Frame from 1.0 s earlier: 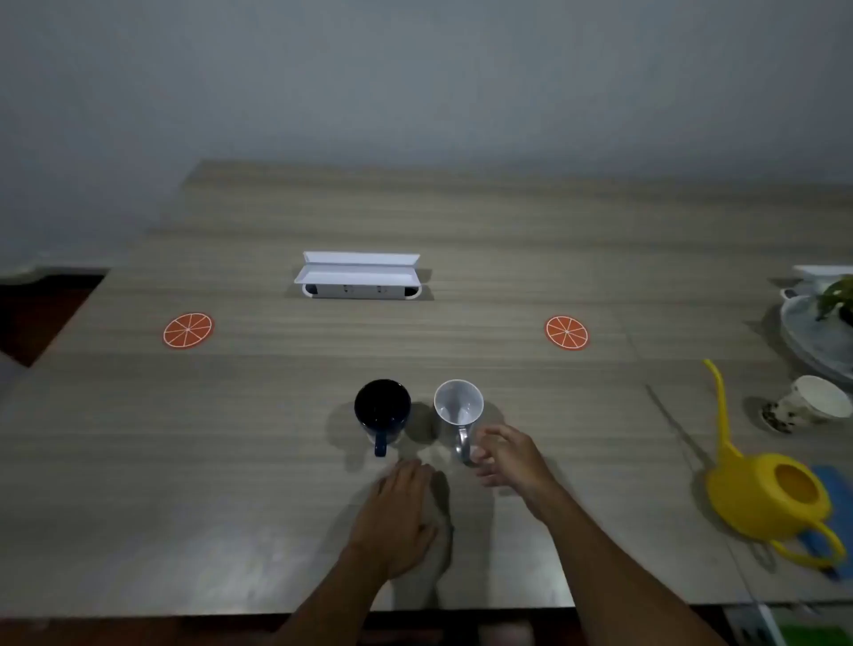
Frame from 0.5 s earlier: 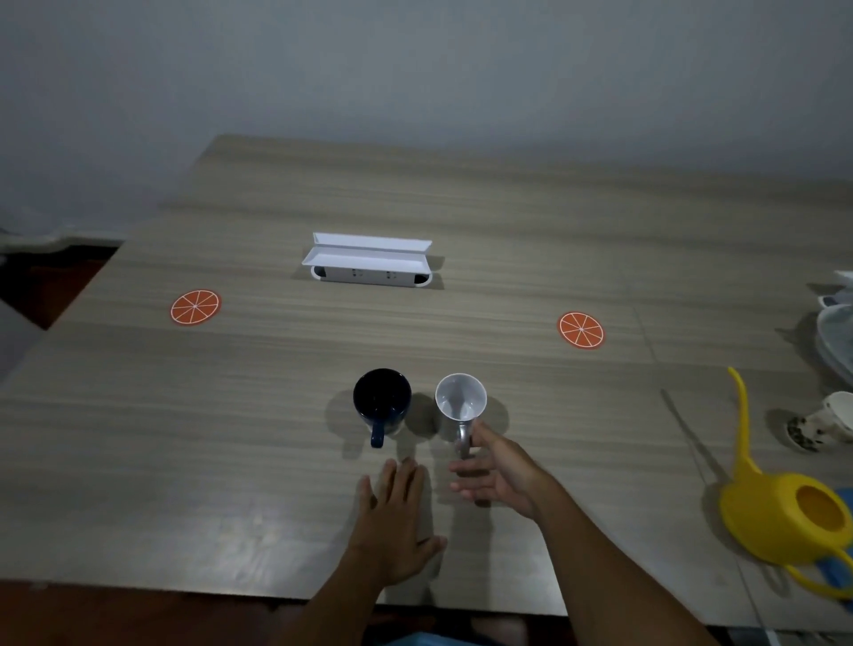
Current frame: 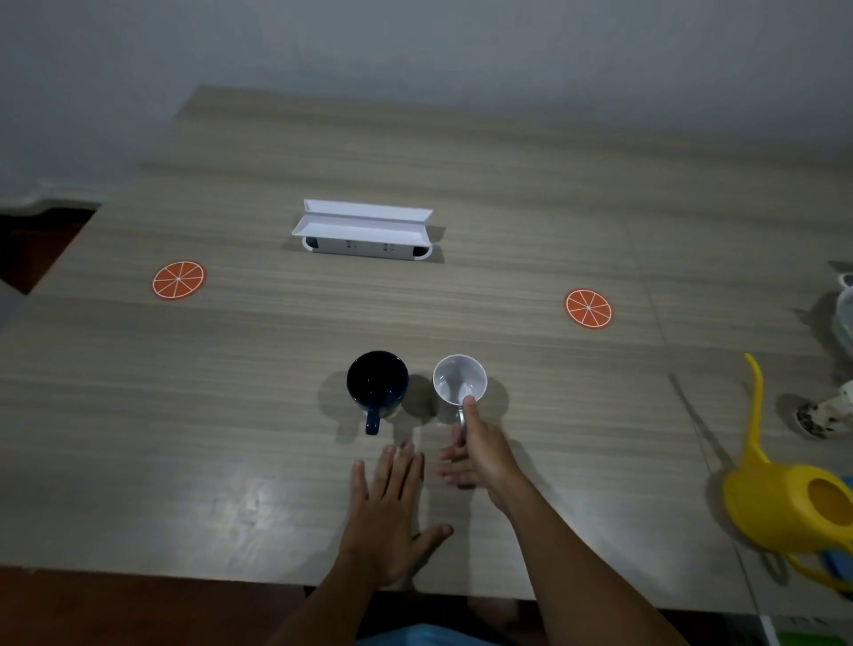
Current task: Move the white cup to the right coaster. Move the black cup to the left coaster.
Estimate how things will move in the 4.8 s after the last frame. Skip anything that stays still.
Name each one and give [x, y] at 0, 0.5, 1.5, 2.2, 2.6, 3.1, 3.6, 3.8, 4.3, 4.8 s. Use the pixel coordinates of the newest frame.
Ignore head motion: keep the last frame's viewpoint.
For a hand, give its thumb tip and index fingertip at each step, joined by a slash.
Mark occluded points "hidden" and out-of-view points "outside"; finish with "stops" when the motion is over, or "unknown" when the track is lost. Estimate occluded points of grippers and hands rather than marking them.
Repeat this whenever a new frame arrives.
white cup: [460, 386] [459, 384] [560, 355] [606, 287] [609, 275] [608, 284] stops
left hand: [449, 525]/[415, 460] [449, 526]/[413, 464] [509, 454]/[492, 402] [553, 359]/[530, 321] [555, 357]/[532, 320] [554, 358]/[531, 322] [531, 374]/[523, 341] [491, 429]/[487, 395] [374, 470]/[382, 447] [361, 425]/[367, 427]
right hand: [468, 395]/[449, 439] [471, 403]/[454, 440] [568, 379]/[549, 397] [613, 308]/[598, 321] [620, 288]/[605, 307] [619, 296]/[601, 314] [602, 361]/[595, 354] [537, 408]/[528, 414] [427, 464]/[452, 421] [427, 465]/[451, 422]

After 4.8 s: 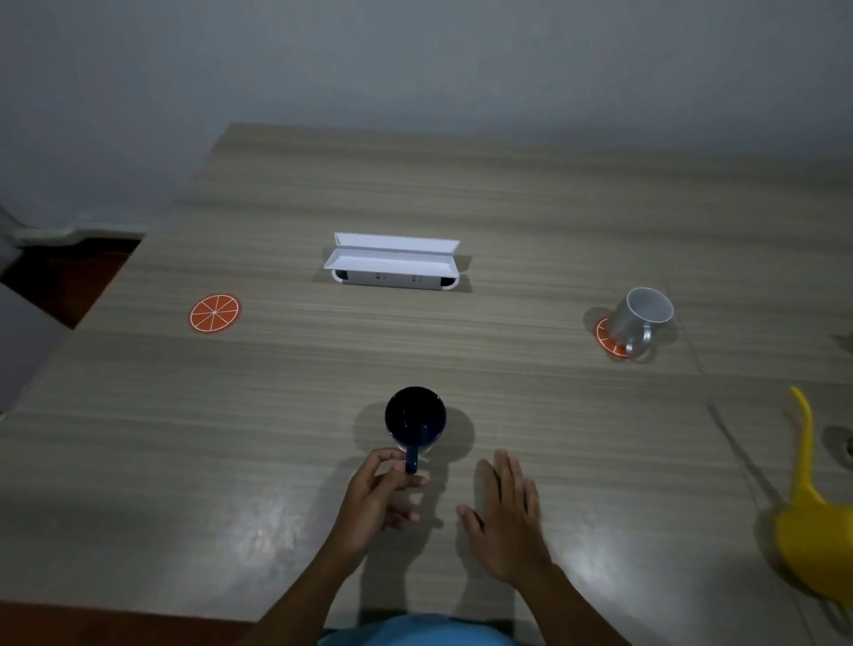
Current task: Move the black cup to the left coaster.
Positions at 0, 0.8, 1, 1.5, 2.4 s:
black cup: [416, 420] [416, 419] [398, 412] [269, 389] [181, 298]
left hand: [401, 464]/[407, 466] [396, 433]/[422, 448] [379, 428]/[405, 440] [242, 409]/[272, 417] [155, 304]/[182, 311]
right hand: [465, 504]/[487, 457] [464, 503]/[485, 458] [458, 501]/[475, 452] [338, 466]/[357, 415] [246, 427]/[276, 381]

